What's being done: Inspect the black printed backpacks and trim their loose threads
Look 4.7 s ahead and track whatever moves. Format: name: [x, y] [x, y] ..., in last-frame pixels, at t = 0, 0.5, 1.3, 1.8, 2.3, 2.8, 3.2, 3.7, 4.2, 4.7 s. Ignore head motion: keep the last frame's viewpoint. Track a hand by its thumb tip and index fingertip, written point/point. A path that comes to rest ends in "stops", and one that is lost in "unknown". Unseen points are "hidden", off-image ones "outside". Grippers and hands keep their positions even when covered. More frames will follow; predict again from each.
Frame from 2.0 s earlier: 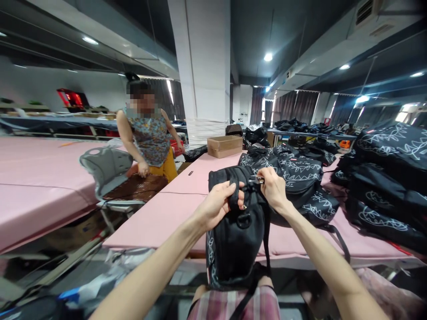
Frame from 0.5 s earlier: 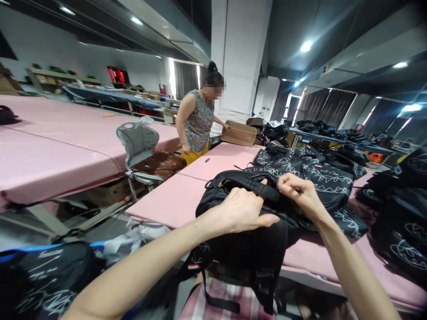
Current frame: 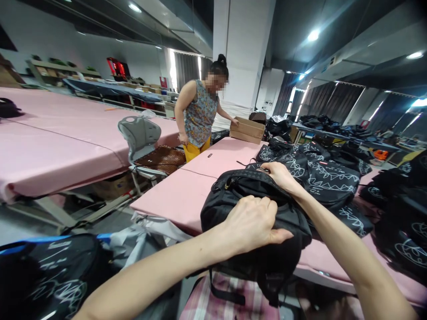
black printed backpack: [256, 227] [256, 231] [270, 229] [260, 225] [258, 220] [269, 230] [273, 230] [276, 229] [276, 229] [276, 232]
small black thread snips: hidden hidden [316, 221] [314, 216] [314, 219] [325, 218] [311, 216] [313, 215] [317, 214] [314, 216]
left hand: [289, 238]/[271, 215] [272, 224]/[268, 223] [281, 185]/[274, 188] unknown
right hand: [258, 171]/[261, 178] [257, 175]/[264, 184] [299, 215]/[295, 204] [299, 214]/[297, 206] [298, 218]/[296, 208] [316, 217]/[315, 209] [315, 219]/[313, 215] [319, 218]/[315, 212] [315, 216]/[313, 211] [320, 218]/[318, 216]

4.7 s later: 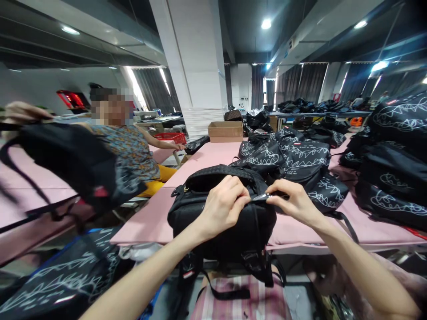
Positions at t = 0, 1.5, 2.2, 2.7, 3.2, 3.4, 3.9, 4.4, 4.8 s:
black printed backpack: [223, 222] [226, 221] [229, 221] [230, 223] [229, 227] [228, 229] [229, 231] [223, 237] [211, 233]
small black thread snips: [263, 196] [266, 202] [274, 196] [274, 196] [278, 204] [278, 202] [270, 199] [272, 219] [268, 209]
left hand: [247, 194]/[245, 203] [256, 197]/[251, 206] [257, 192]/[250, 208] [254, 192]/[253, 199] [260, 205]/[251, 207] [255, 197]/[250, 202] [257, 191]/[251, 198] [256, 191]/[254, 211] [156, 221]/[164, 219]
right hand: [267, 197]/[267, 195] [264, 203]/[265, 201] [271, 197]/[268, 193] [273, 197]/[270, 199] [275, 205]/[272, 202] [274, 205]/[272, 200] [268, 200]/[265, 198] [261, 220]/[264, 202] [256, 208]/[258, 198]

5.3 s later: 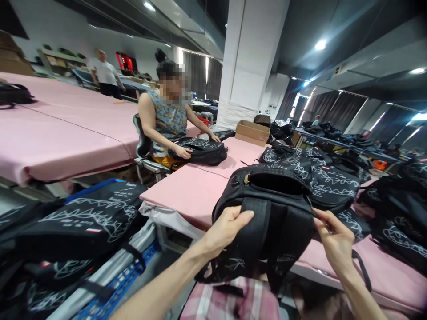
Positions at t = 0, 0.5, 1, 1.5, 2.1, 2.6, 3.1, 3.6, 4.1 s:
black printed backpack: [264, 224] [271, 229] [272, 230] [276, 227] [277, 230] [273, 229] [276, 230] [279, 233] [282, 254]
small black thread snips: [327, 226] [331, 226] [315, 221] [321, 219] hidden hidden [325, 215] [331, 250] hidden
left hand: [252, 213]/[249, 226] [257, 224]/[244, 234] [260, 212]/[252, 206] [272, 199]/[268, 204] [269, 198]/[267, 205] [272, 199]/[269, 206] [249, 223]/[241, 238] [267, 228]/[264, 238] [273, 181]/[279, 188]
right hand: [315, 219]/[312, 211] [323, 224]/[320, 214] [303, 209]/[299, 204] [309, 211]/[305, 206] [289, 207]/[290, 207] [288, 207]/[288, 210] [310, 213]/[313, 202] [311, 244]/[314, 247] unknown

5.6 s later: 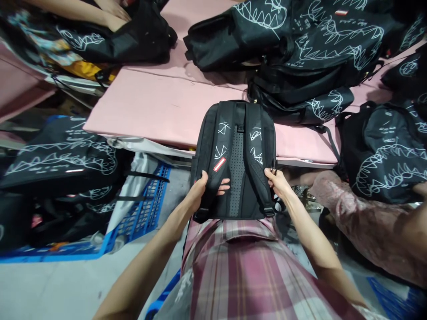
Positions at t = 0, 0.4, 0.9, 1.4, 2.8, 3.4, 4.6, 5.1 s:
black printed backpack: [236, 162] [237, 164] [238, 165] [235, 165] [240, 150] [238, 162] [243, 168] [241, 166]
small black thread snips: [274, 168] [276, 170] [276, 173] [280, 160] [298, 129] [294, 136] [291, 149] [296, 153]
left hand: [206, 172]/[226, 177] [209, 172]/[226, 176] [210, 172]/[227, 178] [198, 146]/[197, 139] [274, 92]/[263, 96] [271, 92]/[266, 99] [273, 121]/[266, 122] [266, 116]/[267, 123]
right hand: [264, 170]/[268, 176] [266, 175]/[270, 178] [268, 181]/[265, 176] [269, 162]/[272, 164] [291, 128]/[278, 136] [285, 134]/[276, 135] [282, 147]/[274, 150] [286, 151]/[282, 156]

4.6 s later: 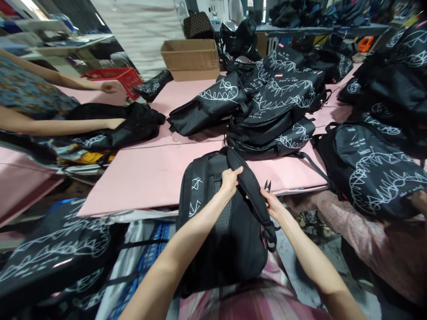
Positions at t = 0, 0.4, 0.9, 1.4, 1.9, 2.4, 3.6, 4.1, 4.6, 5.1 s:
black printed backpack: [223, 222] [221, 221] [218, 221] [208, 209] [206, 179] [203, 200] [197, 229] [203, 238] [218, 232] [221, 214]
small black thread snips: [268, 188] [271, 193] [273, 195] [249, 174] [221, 158] [196, 143] [180, 246] [179, 250] [232, 257] [283, 263]
left hand: [243, 167]/[238, 169] [235, 165]/[238, 170] [178, 202]/[174, 187] [163, 161]/[169, 161] [158, 162]/[165, 162] unknown
right hand: [258, 188]/[252, 193] [261, 194]/[259, 198] [261, 197]/[257, 200] [236, 173]/[232, 172] [186, 141]/[187, 143] [188, 150]/[199, 152] [166, 260]/[170, 253] [167, 261]/[168, 251] unknown

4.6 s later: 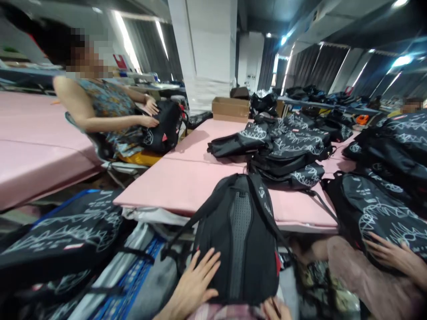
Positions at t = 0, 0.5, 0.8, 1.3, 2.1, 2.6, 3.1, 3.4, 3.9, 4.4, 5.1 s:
black printed backpack: [237, 240] [245, 220] [247, 221] [248, 223] [251, 221] [254, 216] [257, 217] [254, 218] [250, 216] [247, 230] [239, 224]
small black thread snips: [252, 261] [298, 282] [300, 284] [307, 271] [281, 280] [298, 272] [312, 265] [327, 264] [297, 242] [306, 255] [290, 252]
left hand: [212, 282]/[220, 257] [234, 269]/[235, 260] [244, 257]/[244, 256] [246, 255]/[243, 256] [250, 268]/[249, 253] [240, 279]/[242, 251] [239, 277]/[242, 253] [233, 271]/[236, 255] [229, 266]/[227, 255] [239, 282]/[229, 309] [211, 242]/[208, 246]

